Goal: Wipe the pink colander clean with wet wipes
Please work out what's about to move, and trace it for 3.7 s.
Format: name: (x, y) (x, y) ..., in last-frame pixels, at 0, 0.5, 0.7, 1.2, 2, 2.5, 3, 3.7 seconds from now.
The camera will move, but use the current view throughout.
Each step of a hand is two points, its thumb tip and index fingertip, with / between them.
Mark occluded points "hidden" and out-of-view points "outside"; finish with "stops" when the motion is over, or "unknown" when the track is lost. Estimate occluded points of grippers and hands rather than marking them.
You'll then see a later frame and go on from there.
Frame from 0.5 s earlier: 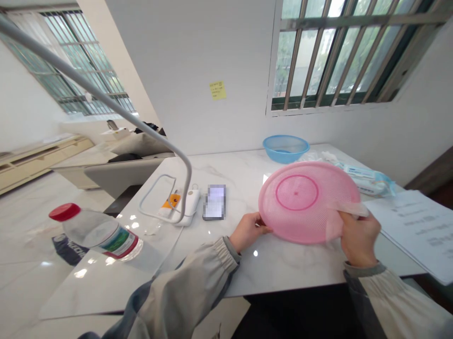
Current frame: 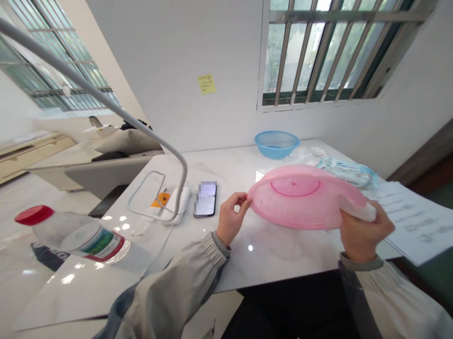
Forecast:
pink plastic colander: (303, 196) (297, 191) (295, 190) (298, 194) (294, 195) (295, 192) (288, 186) (283, 190)
white wet wipe: (357, 209) (341, 207) (337, 208) (337, 207) (338, 206) (335, 206) (321, 208) (314, 213)
left hand: (251, 198)/(249, 198) (263, 214)/(259, 217) (261, 210)/(256, 211) (251, 201)/(250, 203) (261, 213)/(254, 203) (252, 209)/(262, 207) (264, 220)/(263, 209) (270, 236)/(269, 217)
right hand: (337, 197)/(352, 213) (327, 197)/(333, 201) (326, 199)/(333, 205) unknown

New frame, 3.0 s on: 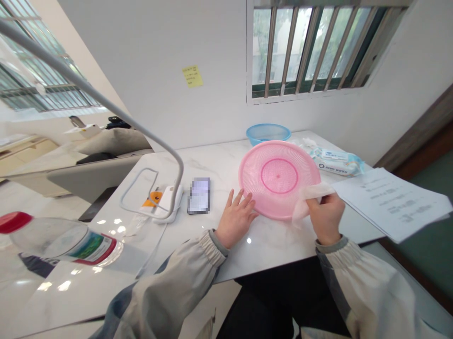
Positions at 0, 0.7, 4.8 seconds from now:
pink plastic colander: (279, 179) (274, 182) (282, 190)
left hand: (257, 213)/(256, 203) (263, 227)/(262, 210) (261, 225)/(264, 227)
right hand: (302, 193)/(308, 194) (305, 193)/(307, 193) (296, 204)/(312, 174)

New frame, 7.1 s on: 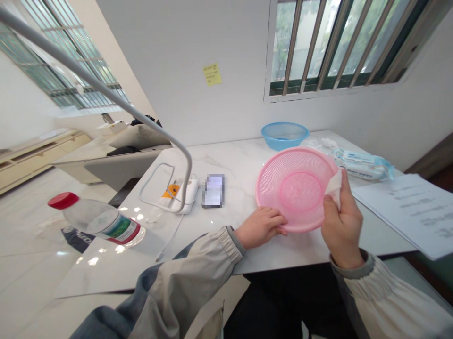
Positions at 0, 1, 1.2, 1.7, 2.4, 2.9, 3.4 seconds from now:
pink plastic colander: (298, 189) (295, 187) (298, 185) (292, 186) (285, 181) (286, 182) (289, 184)
white wet wipe: (333, 187) (338, 191) (344, 189) (337, 191) (337, 190) (330, 192) (324, 206)
left hand: (290, 235)/(287, 226) (285, 223)/(283, 219) (273, 205)/(263, 182) (278, 209)/(271, 185) (270, 201)/(263, 182) (271, 203)/(266, 184) (269, 201)/(268, 185)
right hand: (325, 195)/(346, 171) (326, 194)/(341, 178) (330, 195)/(346, 178) (323, 196)/(336, 180) (346, 193)/(344, 192) (329, 191)/(337, 178) (321, 195)/(325, 193)

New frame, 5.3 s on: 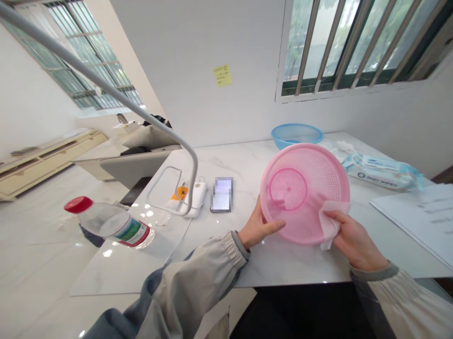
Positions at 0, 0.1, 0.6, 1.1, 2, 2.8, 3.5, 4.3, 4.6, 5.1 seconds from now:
pink plastic colander: (303, 193) (303, 194) (305, 188) (305, 190) (311, 186) (302, 182) (303, 183) (304, 182) (298, 178) (292, 183)
white wet wipe: (331, 219) (334, 220) (321, 225) (327, 223) (318, 223) (308, 220) (311, 221) (302, 226) (306, 220) (318, 217)
left hand: (288, 224)/(274, 185) (287, 223)/(275, 185) (299, 241)/(281, 187) (286, 225)/(272, 185) (297, 242)/(275, 187) (301, 234)/(276, 187) (294, 231)/(276, 192) (283, 214)/(274, 189) (286, 215)/(272, 189) (271, 204)/(268, 188)
right hand: (322, 210)/(323, 199) (324, 210)/(325, 198) (312, 216)/(314, 202) (322, 210)/(326, 199) (316, 214)/(317, 199) (302, 220)/(295, 208) (307, 220)/(302, 213) (303, 223)/(318, 249) (306, 220)/(322, 241) (319, 213)/(334, 231)

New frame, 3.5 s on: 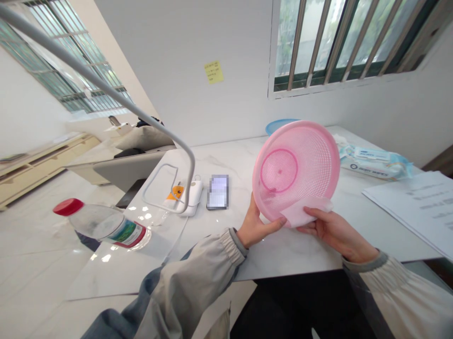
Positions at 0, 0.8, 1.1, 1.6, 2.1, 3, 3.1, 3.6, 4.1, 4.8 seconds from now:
pink plastic colander: (294, 173) (294, 172) (289, 168) (284, 173) (286, 180) (291, 184) (291, 184) (290, 182) (293, 184) (301, 183)
white wet wipe: (304, 211) (294, 216) (298, 209) (310, 205) (322, 200) (317, 203) (316, 203) (301, 208) (299, 209) (300, 215)
left hand: (286, 220)/(268, 183) (274, 204)/(266, 181) (277, 205)/(264, 181) (263, 195)/(260, 180) (258, 192)/(258, 177) (266, 193)/(247, 177) (265, 193)/(247, 177) (266, 198)/(272, 194) (279, 209)/(282, 204) (282, 224)/(295, 218)
right hand: (300, 210)/(295, 203) (295, 212)/(311, 238) (298, 209)/(315, 229) (310, 201)/(326, 219) (319, 197)/(330, 212) (320, 199)/(327, 214) (319, 199)/(325, 215) (306, 210)/(306, 228) (305, 212)/(303, 228) (297, 222)/(293, 236)

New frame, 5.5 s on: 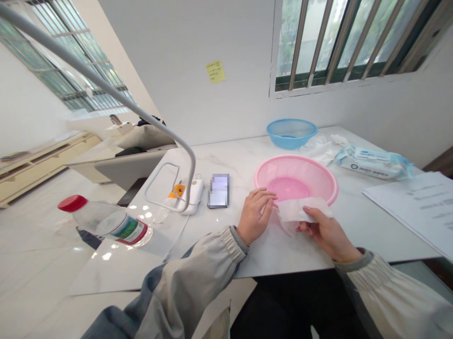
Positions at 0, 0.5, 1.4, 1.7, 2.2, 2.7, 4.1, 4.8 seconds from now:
pink plastic colander: (295, 183) (291, 180) (297, 179) (306, 177) (300, 182) (308, 165) (308, 187) (300, 182)
white wet wipe: (300, 212) (295, 213) (303, 214) (307, 209) (312, 205) (308, 210) (343, 200) (343, 196)
left hand: (272, 200)/(280, 199) (275, 213)/(284, 216) (268, 198)/(275, 196) (259, 194)/(266, 189) (258, 196)/(266, 190) (256, 189)/(247, 176) (263, 193)/(263, 210) (268, 195)/(267, 219)
right hand: (300, 206)/(302, 217) (296, 209)/(295, 219) (302, 209)/(303, 220) (308, 206)/(309, 215) (312, 200)/(317, 213) (310, 207)/(309, 221) (333, 196)/(329, 202) (328, 200)/(327, 201)

